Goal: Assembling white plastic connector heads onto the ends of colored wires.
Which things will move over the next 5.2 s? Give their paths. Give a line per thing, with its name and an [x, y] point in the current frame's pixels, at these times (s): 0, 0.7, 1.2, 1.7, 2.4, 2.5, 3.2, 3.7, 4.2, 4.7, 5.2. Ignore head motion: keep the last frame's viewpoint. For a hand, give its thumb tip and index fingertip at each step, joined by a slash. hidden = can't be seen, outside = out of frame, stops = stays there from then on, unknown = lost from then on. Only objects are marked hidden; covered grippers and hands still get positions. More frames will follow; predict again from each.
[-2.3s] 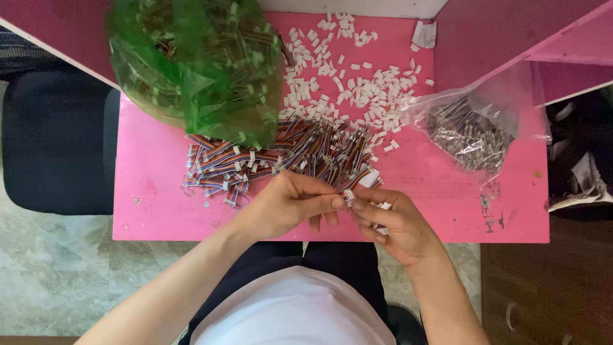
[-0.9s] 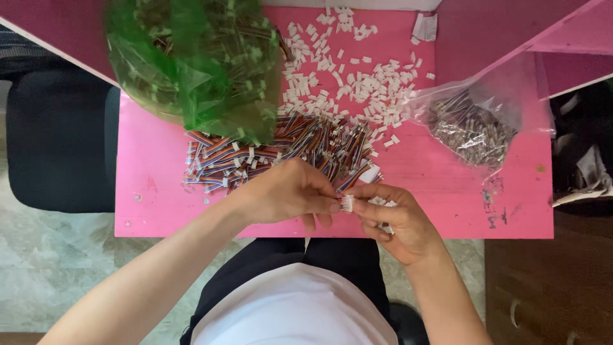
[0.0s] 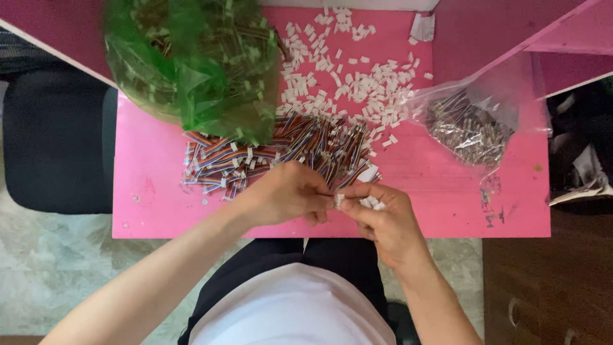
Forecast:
multicolored ribbon wire: hidden hidden hidden hidden hidden hidden hidden [315, 178] [318, 203] [309, 208] [309, 213]
white plastic connector head: [340, 200] [337, 197] [334, 201] [335, 198] [340, 187] [336, 185] hidden hidden hidden hidden hidden
handful of white connector heads: [372, 203] [366, 204] [364, 206] [363, 207] [363, 218] [359, 218] [363, 209] [362, 211] [361, 213] [360, 215] [358, 222]
left hand: [328, 205]/[324, 211] [322, 204]/[322, 212] [322, 208]/[315, 216] [322, 208]/[315, 208] [327, 197]/[325, 186] [325, 198]/[323, 190] [306, 181]/[296, 178] [311, 169]/[305, 168] [316, 180]/[329, 184] [324, 194]/[331, 202] [323, 208]/[332, 214]
right hand: [345, 204]/[342, 196] [341, 204]/[337, 194] [340, 206]/[336, 198] [336, 206]/[333, 196] [345, 196]/[341, 184] [341, 196]/[337, 184] [356, 175]/[341, 188] [317, 196]/[316, 203] [330, 227]/[322, 226] [353, 176]/[332, 182] [340, 199]/[335, 193]

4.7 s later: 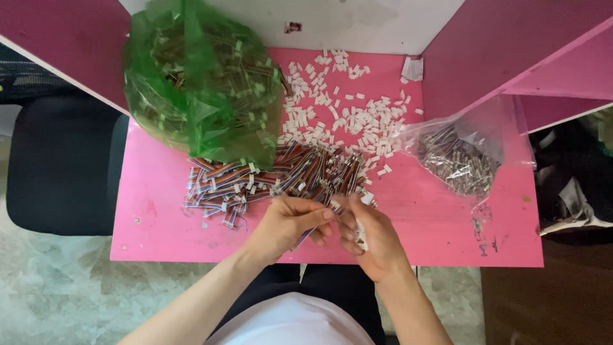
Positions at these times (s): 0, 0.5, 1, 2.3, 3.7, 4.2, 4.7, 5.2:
multicolored ribbon wire: [314, 226] [314, 232] [297, 221] [297, 229] [310, 215] [306, 211] [302, 212] hidden
white plastic connector head: hidden [337, 219] [336, 202] [327, 225] [325, 216] [320, 214] [316, 212] hidden
handful of white connector heads: [361, 235] [359, 242] [358, 231] [360, 242] [352, 225] [347, 222] [342, 221] [364, 238]
left hand: [328, 213]/[334, 222] [327, 227]/[335, 233] [314, 204]/[323, 211] [312, 228]/[312, 235] [318, 219]/[314, 227] [312, 219]/[307, 226] [308, 216]/[305, 215] [312, 210]/[308, 195]
right hand: [355, 198]/[335, 203] [343, 219]/[338, 214] [345, 206]/[338, 197] [339, 226]/[330, 219] [327, 224]/[325, 217] [323, 223]/[320, 213] [320, 220]/[317, 214] [354, 205]/[342, 212]

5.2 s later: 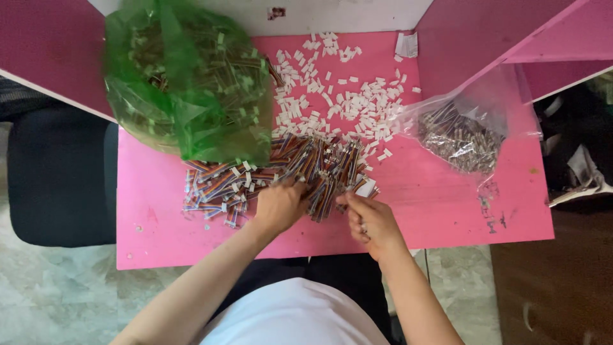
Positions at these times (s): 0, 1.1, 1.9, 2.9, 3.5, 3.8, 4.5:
multicolored ribbon wire: hidden [324, 183] [320, 214] [323, 218] [307, 225] stops
handful of white connector heads: [364, 228] hidden [366, 215] [374, 231] [380, 236] stops
left hand: [309, 204]/[303, 189] [324, 183]/[331, 186] [337, 197]/[343, 205] [339, 225]/[341, 232] [331, 224]/[331, 231] stops
right hand: [351, 195]/[339, 204] [323, 208]/[323, 213] [362, 176]/[339, 181] [361, 214]/[347, 205] [359, 217]/[346, 211] stops

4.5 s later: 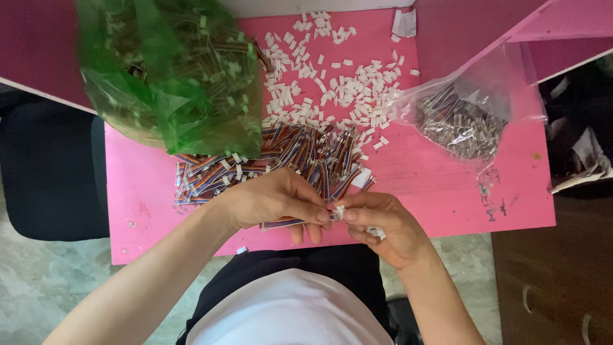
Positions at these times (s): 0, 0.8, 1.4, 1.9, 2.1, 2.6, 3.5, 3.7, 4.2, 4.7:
multicolored ribbon wire: [297, 220] [298, 220] [316, 209] [315, 200] [318, 205] [319, 205] [311, 197] [305, 203] hidden hidden
white plastic connector head: [339, 212] [340, 213] [339, 209] [336, 199] [339, 204] [338, 203] [329, 199] [320, 204] hidden hidden
handful of white connector heads: [375, 231] [378, 231] [378, 230] [367, 204] [372, 208] [369, 207] [355, 207] stops
left hand: [322, 217]/[325, 225] [324, 219]/[326, 228] [326, 219]/[324, 223] [323, 207]/[319, 216] [321, 206]/[320, 217] [326, 208]/[323, 216] [314, 203]/[310, 205] [306, 210]/[308, 216] [222, 162]/[216, 145] [328, 200]/[330, 204]
right hand: [353, 215]/[343, 207] [355, 213]/[343, 205] [352, 211]/[343, 203] [337, 208]/[337, 200] [345, 210]/[342, 201] [344, 209]/[340, 199] [330, 207]/[328, 199] [324, 210]/[321, 201] [331, 199]/[335, 201] [330, 209]/[326, 208]

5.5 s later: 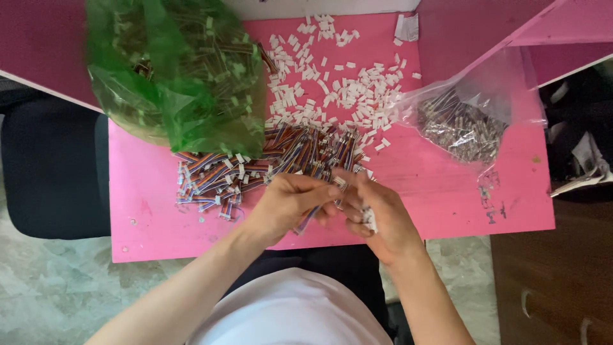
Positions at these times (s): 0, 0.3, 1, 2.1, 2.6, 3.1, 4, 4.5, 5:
multicolored ribbon wire: [314, 211] [317, 214] [305, 223] [304, 223] [323, 208] [320, 204] [227, 158] stops
multicolored ribbon wire: hidden hidden hidden hidden hidden hidden hidden [317, 178] [322, 220]
white plastic connector head: hidden [346, 204] [344, 212] [346, 212] [344, 209] [338, 205] [243, 140] stops
handful of white connector heads: [369, 218] [373, 218] [381, 233] [381, 234] [377, 219] [371, 211] hidden hidden hidden
left hand: [332, 192]/[341, 199] [332, 209]/[340, 217] [328, 220]/[329, 228] [330, 220]/[331, 229] [332, 217]/[329, 224] [322, 211]/[322, 216] [305, 189]/[297, 189] [325, 190]/[334, 187] [338, 207]/[346, 217]
right hand: [364, 177]/[337, 177] [362, 196]/[350, 192] [359, 215]/[346, 206] [359, 215]/[348, 206] [354, 213]/[348, 206] [342, 210]/[340, 202] [339, 199]/[331, 208] [326, 209]/[325, 216] [342, 185]/[332, 189]

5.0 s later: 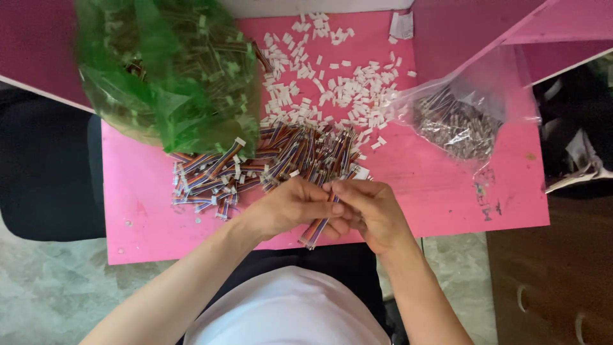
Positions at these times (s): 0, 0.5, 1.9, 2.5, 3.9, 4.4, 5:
multicolored ribbon wire: [321, 220] [321, 211] [302, 224] [314, 216] [315, 204] [322, 207] [325, 206]
handful of white connector heads: hidden [364, 219] [380, 237] [379, 238] [363, 209] [370, 208] [371, 208]
left hand: [337, 207]/[345, 217] [333, 208]/[342, 214] [329, 221]/[330, 230] [328, 219]/[327, 226] [317, 215]/[319, 211] [320, 201]/[322, 212] [326, 203]/[325, 211]
right hand: [341, 185]/[331, 189] [357, 190]/[333, 179] [356, 215]/[345, 206] [355, 214]/[344, 207] [337, 213]/[336, 207] [347, 211]/[343, 202] [347, 209]/[343, 200]

